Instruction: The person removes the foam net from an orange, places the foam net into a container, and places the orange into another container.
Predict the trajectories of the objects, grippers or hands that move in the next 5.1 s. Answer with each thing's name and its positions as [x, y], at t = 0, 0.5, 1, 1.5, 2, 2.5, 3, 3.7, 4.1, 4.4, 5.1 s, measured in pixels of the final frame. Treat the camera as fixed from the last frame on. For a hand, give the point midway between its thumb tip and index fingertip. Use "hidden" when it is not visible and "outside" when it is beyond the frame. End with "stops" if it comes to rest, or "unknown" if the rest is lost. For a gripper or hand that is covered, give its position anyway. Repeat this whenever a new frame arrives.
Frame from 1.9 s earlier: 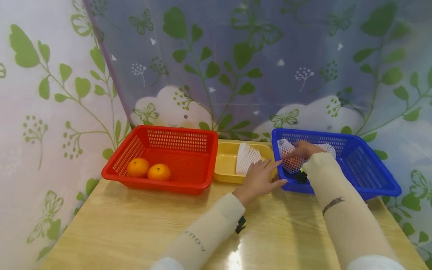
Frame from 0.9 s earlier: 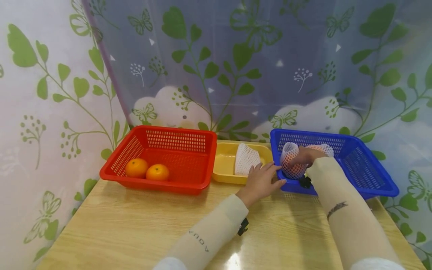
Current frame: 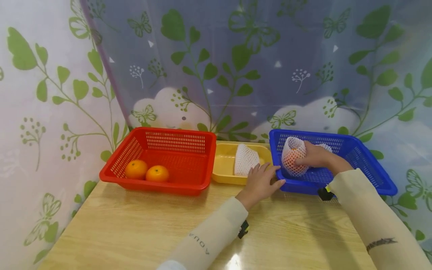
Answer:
orange: [294, 160] [291, 160] [273, 170] [255, 184] [243, 204] [241, 212] [239, 211] [241, 214] stops
white foam net: [294, 156] [291, 158] [273, 169] [255, 183] [243, 202] [241, 210] stops
left hand: [278, 171] [272, 159] [266, 163] [250, 178] [240, 195] [237, 204] [236, 204] [238, 202] [241, 201] [240, 198] [237, 198]
right hand: [293, 152] [291, 155] [272, 168] [255, 182] [245, 196] [241, 203] [241, 201] [242, 199] [243, 196] [244, 195] [241, 198]

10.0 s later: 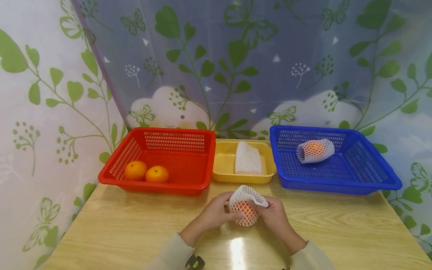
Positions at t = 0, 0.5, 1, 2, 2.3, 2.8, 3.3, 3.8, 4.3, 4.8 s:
white foam net: [246, 204] [245, 204] [244, 202] [246, 201] [246, 200] [247, 201] [247, 200] [247, 202] [248, 196] [249, 195]

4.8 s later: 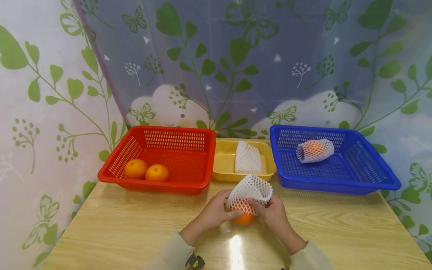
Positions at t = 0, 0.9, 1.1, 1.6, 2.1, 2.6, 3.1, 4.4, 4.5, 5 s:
white foam net: [248, 194] [249, 192] [248, 191] [250, 177] [246, 152] [239, 154] [235, 156] stops
left hand: [241, 199] [244, 199] [245, 198] [244, 199] [245, 204] [244, 204] [243, 204] [242, 205] [242, 206] [240, 209]
right hand: [249, 193] [257, 190] [257, 189] [260, 173] [254, 154] [246, 149] [240, 153] [233, 157] [233, 156] [222, 164]

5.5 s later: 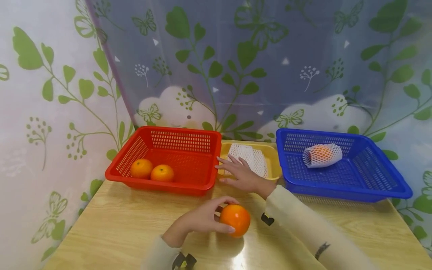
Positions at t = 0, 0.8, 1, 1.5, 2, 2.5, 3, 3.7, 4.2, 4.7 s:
orange: [235, 221] [220, 216] [216, 210] [198, 183] [180, 160] [166, 152] [166, 154] [169, 159] stops
left hand: [235, 212] [220, 207] [216, 199] [199, 172] [183, 155] [174, 148] [176, 152] [179, 157] stops

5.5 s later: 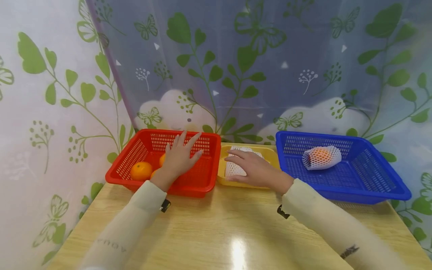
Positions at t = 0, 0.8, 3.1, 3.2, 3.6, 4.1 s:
orange wrapped in white foam net: [322, 157] [322, 157] [321, 167] [321, 166] [322, 162] [314, 161]
left hand: [203, 143] [263, 159] [285, 172] unknown
right hand: [227, 167] [293, 152] [315, 163] unknown

